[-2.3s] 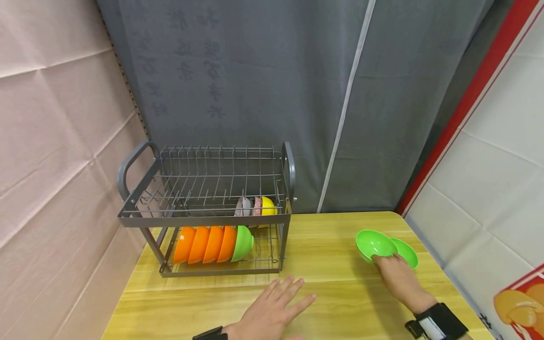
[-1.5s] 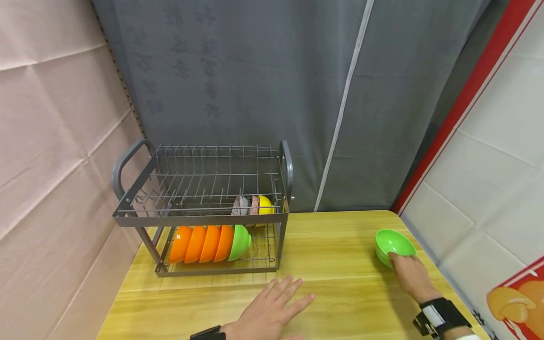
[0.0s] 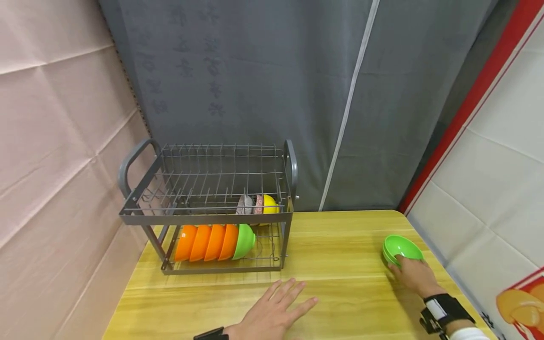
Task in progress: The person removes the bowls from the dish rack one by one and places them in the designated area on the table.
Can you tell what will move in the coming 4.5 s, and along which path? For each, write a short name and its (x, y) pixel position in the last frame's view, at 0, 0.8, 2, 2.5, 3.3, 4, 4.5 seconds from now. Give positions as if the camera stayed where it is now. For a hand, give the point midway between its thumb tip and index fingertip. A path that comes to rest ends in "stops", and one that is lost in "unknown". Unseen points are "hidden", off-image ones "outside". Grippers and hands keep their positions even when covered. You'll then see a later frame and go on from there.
left hand: (313, 327) (304, 300) (273, 287) (263, 285) (253, 274) (248, 253) (244, 246)
right hand: (398, 265) (369, 253) (327, 271) (310, 282) (297, 291) stops

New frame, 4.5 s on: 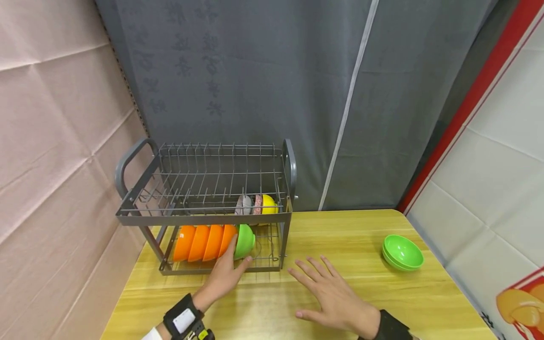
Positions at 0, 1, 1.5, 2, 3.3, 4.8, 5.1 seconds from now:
green plastic bowl: (245, 241) (245, 240) (244, 240) (252, 241) (259, 256) (262, 270) (264, 269)
left hand: (243, 246) (239, 251) (239, 251) (247, 254) (253, 275) (259, 299) (260, 300)
right hand: (293, 293) (291, 293) (292, 292) (292, 292) (286, 277) (277, 300) (280, 301)

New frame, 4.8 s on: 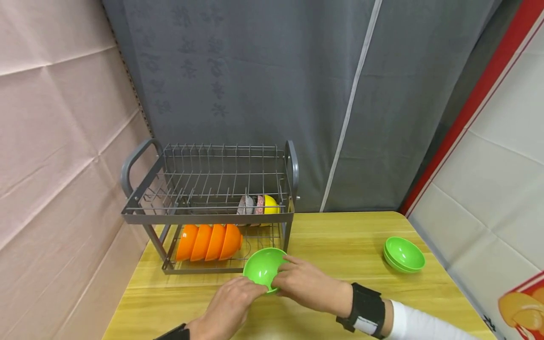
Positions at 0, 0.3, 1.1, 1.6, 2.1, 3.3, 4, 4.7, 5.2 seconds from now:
green plastic bowl: (264, 268) (266, 268) (274, 268) (286, 268) (299, 265) (338, 252) (359, 249) (381, 243) (393, 242)
left hand: (261, 298) (261, 299) (271, 296) (275, 300) (279, 299) (289, 304) unknown
right hand: (279, 299) (281, 300) (286, 301) (299, 301) (310, 298) (344, 279) (362, 275) (381, 267) (391, 265)

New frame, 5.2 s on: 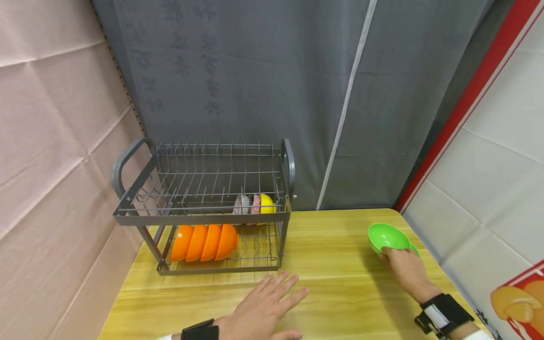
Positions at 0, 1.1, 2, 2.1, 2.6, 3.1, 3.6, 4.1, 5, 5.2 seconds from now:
green plastic bowl: (388, 239) (404, 244) stops
left hand: (308, 314) (309, 317) (306, 319) (306, 318) (305, 318) (306, 317) (305, 320) (301, 321) (294, 311) (291, 309)
right hand: (387, 262) (404, 264) (399, 264) (400, 264) (396, 263) (390, 254) (376, 253) (353, 259) (328, 272) (323, 276)

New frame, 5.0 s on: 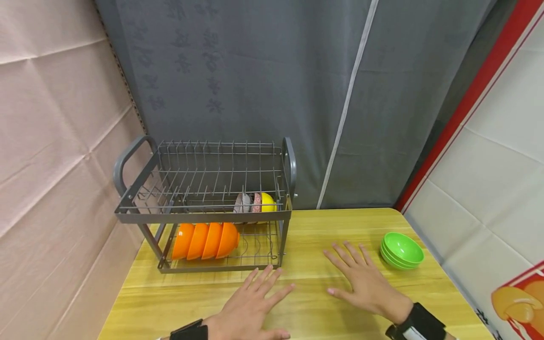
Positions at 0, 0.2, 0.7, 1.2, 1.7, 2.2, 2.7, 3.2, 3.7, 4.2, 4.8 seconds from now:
left hand: (294, 311) (292, 308) (289, 302) (281, 302) (274, 295) (262, 288) (241, 257) (230, 240) (228, 240) (225, 248) (233, 251)
right hand: (329, 272) (324, 275) (311, 281) (301, 288) (290, 293) (282, 298) stops

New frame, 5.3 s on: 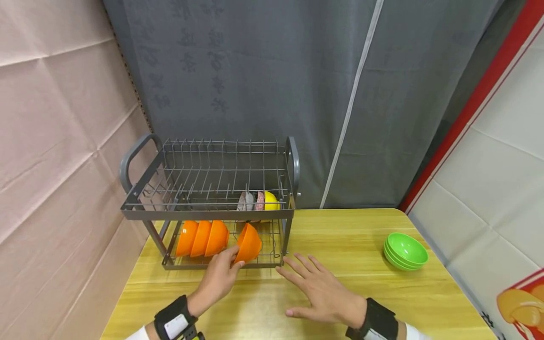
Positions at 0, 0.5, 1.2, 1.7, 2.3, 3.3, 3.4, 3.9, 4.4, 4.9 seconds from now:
orange plastic bowl: (248, 244) (250, 254) (254, 267) (260, 271) (265, 274) (273, 276) (275, 276) (287, 274) (306, 270) (326, 258)
left hand: (243, 257) (249, 273) (256, 293) (259, 300) (260, 304) (278, 305) (279, 307) (281, 310) (289, 308) unknown
right hand: (282, 292) (277, 285) (270, 286) (268, 295) (277, 307) (283, 309) (284, 309) (300, 306) (320, 303) (333, 288)

